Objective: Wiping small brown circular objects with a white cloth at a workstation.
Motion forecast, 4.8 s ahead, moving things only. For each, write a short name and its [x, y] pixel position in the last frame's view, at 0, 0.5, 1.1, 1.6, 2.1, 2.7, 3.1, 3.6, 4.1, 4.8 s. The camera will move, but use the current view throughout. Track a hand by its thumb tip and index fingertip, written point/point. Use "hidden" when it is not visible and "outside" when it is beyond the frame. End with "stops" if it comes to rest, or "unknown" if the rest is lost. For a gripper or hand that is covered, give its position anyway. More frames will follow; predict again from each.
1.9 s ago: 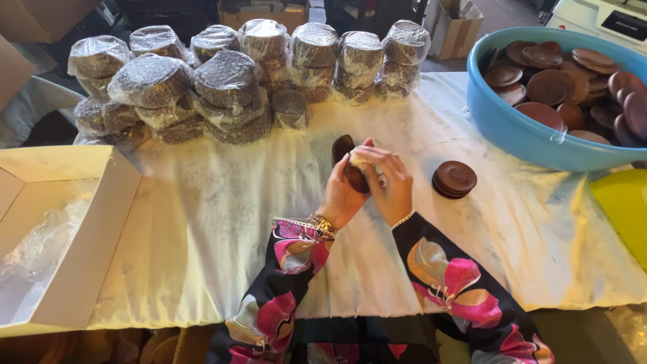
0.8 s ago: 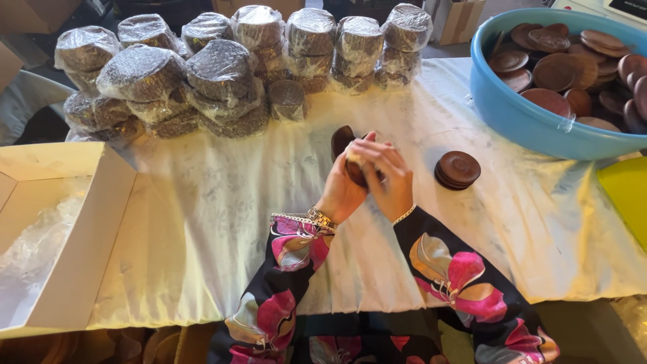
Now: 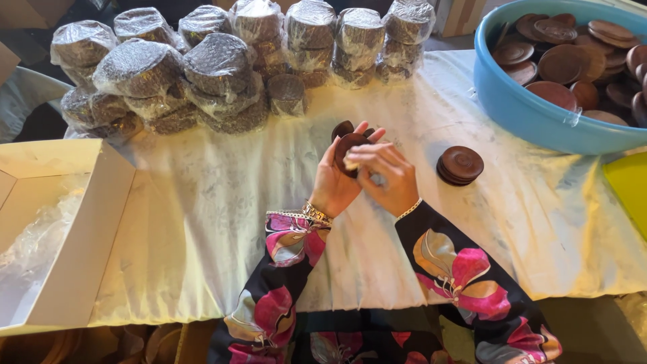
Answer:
small white cloth: [351, 163] [348, 166] [356, 150] [359, 146] [355, 147] [371, 152] [358, 145] [350, 145] [346, 146] [354, 145]
round brown wooden coaster: [353, 155] [353, 156] [355, 161] [354, 156] [357, 160] [352, 143] [357, 138] [364, 145] [361, 142] [354, 142]
left hand: [339, 136]/[367, 122] [338, 138]/[368, 123] [345, 139]/[373, 127] [340, 135]/[367, 122] [344, 140]/[369, 128] [329, 133]/[352, 125] [341, 137]/[361, 124] [342, 137]/[368, 122] [335, 135]/[360, 118] [332, 132]/[357, 114]
right hand: [362, 164]/[352, 158] [360, 166]/[348, 159] [366, 153]/[357, 142] [370, 150]/[359, 138] [364, 150]/[356, 138] [358, 152]/[357, 137] [359, 158]/[354, 140] [362, 159]/[346, 139] [355, 164]/[342, 147] [367, 155]/[355, 135]

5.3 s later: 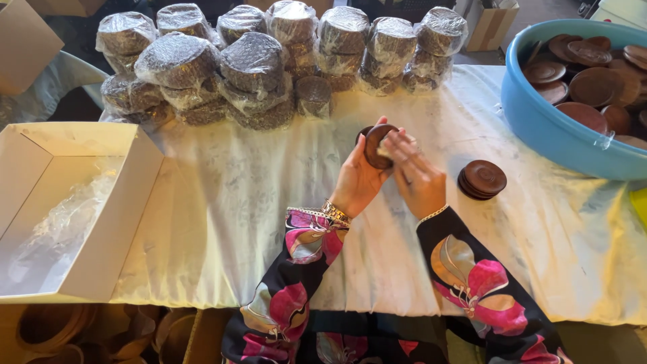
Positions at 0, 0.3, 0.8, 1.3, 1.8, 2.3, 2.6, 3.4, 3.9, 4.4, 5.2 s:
small white cloth: [386, 149] [377, 153] [377, 154] [376, 158] [374, 158] [373, 160] [385, 146] [390, 145] [422, 127] [418, 131] [501, 137]
round brown wooden coaster: [381, 146] [392, 145] [393, 148] [390, 146] [388, 146] [387, 145] [384, 160] [383, 149] [372, 144] [382, 149] [377, 152]
left hand: [361, 134]/[386, 120] [367, 138]/[393, 124] [369, 139]/[395, 125] [366, 137]/[392, 123] [364, 138]/[390, 122] [363, 137]/[389, 121] [372, 142]/[398, 130] [365, 138]/[388, 121] [390, 158]/[361, 114] [396, 164]/[374, 123] [351, 124]/[349, 110]
right hand: [398, 160]/[388, 138] [386, 167]/[375, 148] [387, 168]/[374, 149] [386, 172]/[374, 155] [385, 171]/[372, 153] [384, 173]/[372, 156] [392, 163]/[382, 145] [398, 159]/[387, 140] [433, 143]/[428, 120] [429, 146]/[424, 124] [484, 124]/[493, 126]

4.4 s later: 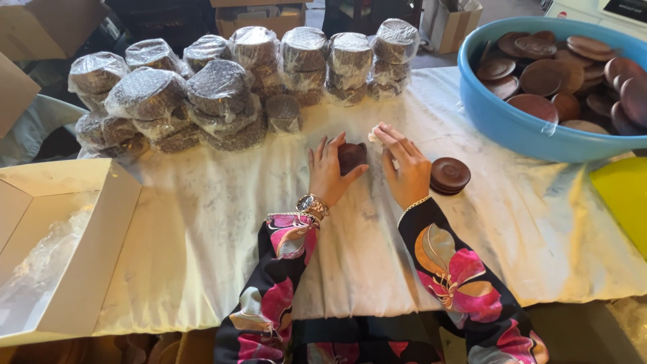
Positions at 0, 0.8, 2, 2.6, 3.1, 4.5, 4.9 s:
small white cloth: [375, 135] [455, 134] [339, 171] [349, 161] [356, 156] [346, 163] [351, 156]
round brown wooden coaster: [450, 172] [450, 172] [345, 164] [343, 164] [352, 169] stops
left hand: [366, 169]/[341, 133] [318, 136]/[315, 124] [328, 142]/[356, 139] [331, 144]/[354, 137] [340, 147]/[363, 141] stops
right hand: [387, 148]/[378, 129] [438, 123]/[447, 125] [348, 179]/[339, 158] [360, 174]/[340, 159] [365, 165]/[348, 152] [357, 171]/[344, 161] [362, 166]/[347, 155]

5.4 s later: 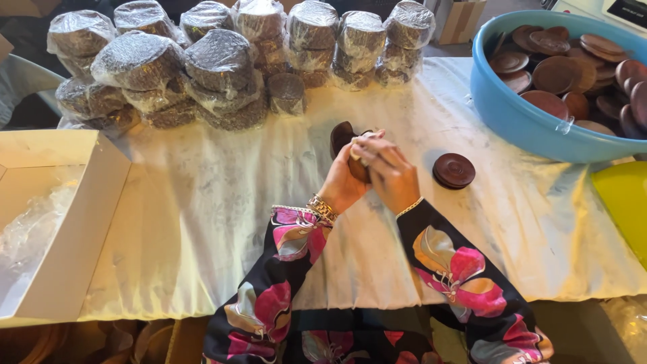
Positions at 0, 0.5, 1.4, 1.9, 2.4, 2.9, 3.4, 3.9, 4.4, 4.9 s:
small white cloth: [359, 150] [351, 156] [353, 151] [352, 150] [350, 156] [350, 159] [355, 154] [359, 152] [363, 145] [357, 140]
round brown wooden coaster: [360, 165] [361, 157] [365, 151] [364, 148] [357, 148] [349, 143] [354, 147] [353, 152] [360, 160] [353, 150]
left hand: [353, 140]/[378, 133] [350, 134]/[380, 129] [348, 134]/[378, 125] [343, 132]/[372, 120] [339, 130]/[368, 119] [330, 124]/[359, 112] [337, 126]/[366, 116] [340, 131]/[369, 123] [348, 137]/[375, 132] [332, 129]/[362, 119]
right hand: [370, 160]/[356, 147] [363, 162]/[350, 152] [363, 164]/[350, 152] [359, 168]/[346, 158] [360, 170]/[347, 163] [363, 169]/[352, 164] [362, 167]/[352, 161] [366, 164]/[355, 157] [371, 160]/[359, 149] [359, 156]/[356, 131]

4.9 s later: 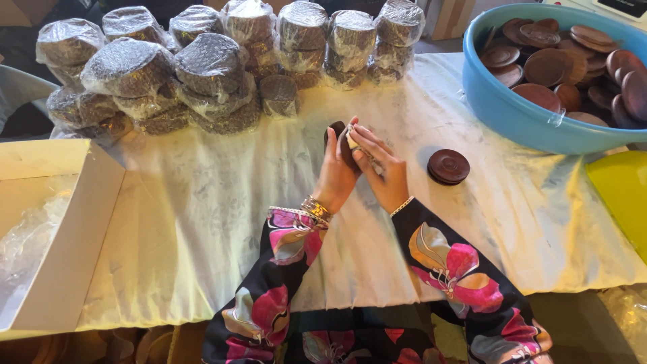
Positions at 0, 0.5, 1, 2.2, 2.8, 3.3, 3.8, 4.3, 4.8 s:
small white cloth: [354, 141] [382, 132] [339, 149] [358, 143] [345, 151] [346, 140] [340, 145] [360, 133] [357, 144]
round brown wooden coaster: [350, 151] [362, 142] [349, 145] [349, 150] [365, 149] [353, 149] [362, 146] [355, 149] [356, 147]
left hand: [328, 130]/[358, 119] [362, 142]/[346, 114] [311, 127]/[349, 115] [336, 133]/[359, 116] [341, 132]/[368, 118] [324, 127]/[360, 114] [324, 127]/[365, 117] [321, 126]/[363, 115] [318, 128]/[354, 114]
right hand: [356, 156]/[352, 132] [379, 138]/[376, 125] [336, 178]/[328, 152] [369, 158]/[352, 133] [362, 164]/[347, 141] [356, 162]/[350, 139] [356, 164]/[343, 143] [354, 156]/[364, 121] [359, 156]/[361, 133]

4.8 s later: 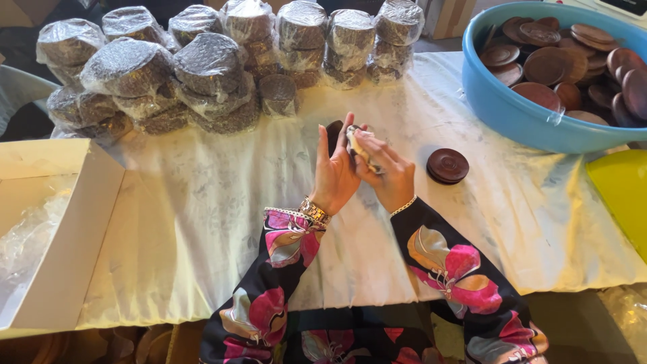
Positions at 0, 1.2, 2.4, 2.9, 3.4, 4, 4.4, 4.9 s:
small white cloth: [357, 144] [337, 148] [358, 137] [355, 134] [359, 133] [353, 133] [404, 128] [329, 152]
round brown wooden coaster: [356, 147] [350, 141] [354, 154] [357, 151] [355, 151] [356, 150] [378, 140] [342, 137]
left hand: [318, 128]/[353, 113] [298, 127]/[346, 115] [314, 130]/[358, 120] [320, 128]/[364, 120] [319, 128]/[362, 118] [320, 122]/[364, 116] [354, 139]/[369, 129] [298, 126]/[345, 112]
right hand: [359, 156]/[360, 132] [349, 170]/[333, 153] [365, 157]/[352, 136] [356, 156]/[351, 130] [371, 154]/[355, 130] [347, 169]/[348, 130] [397, 131]/[396, 122] [343, 175]/[328, 158]

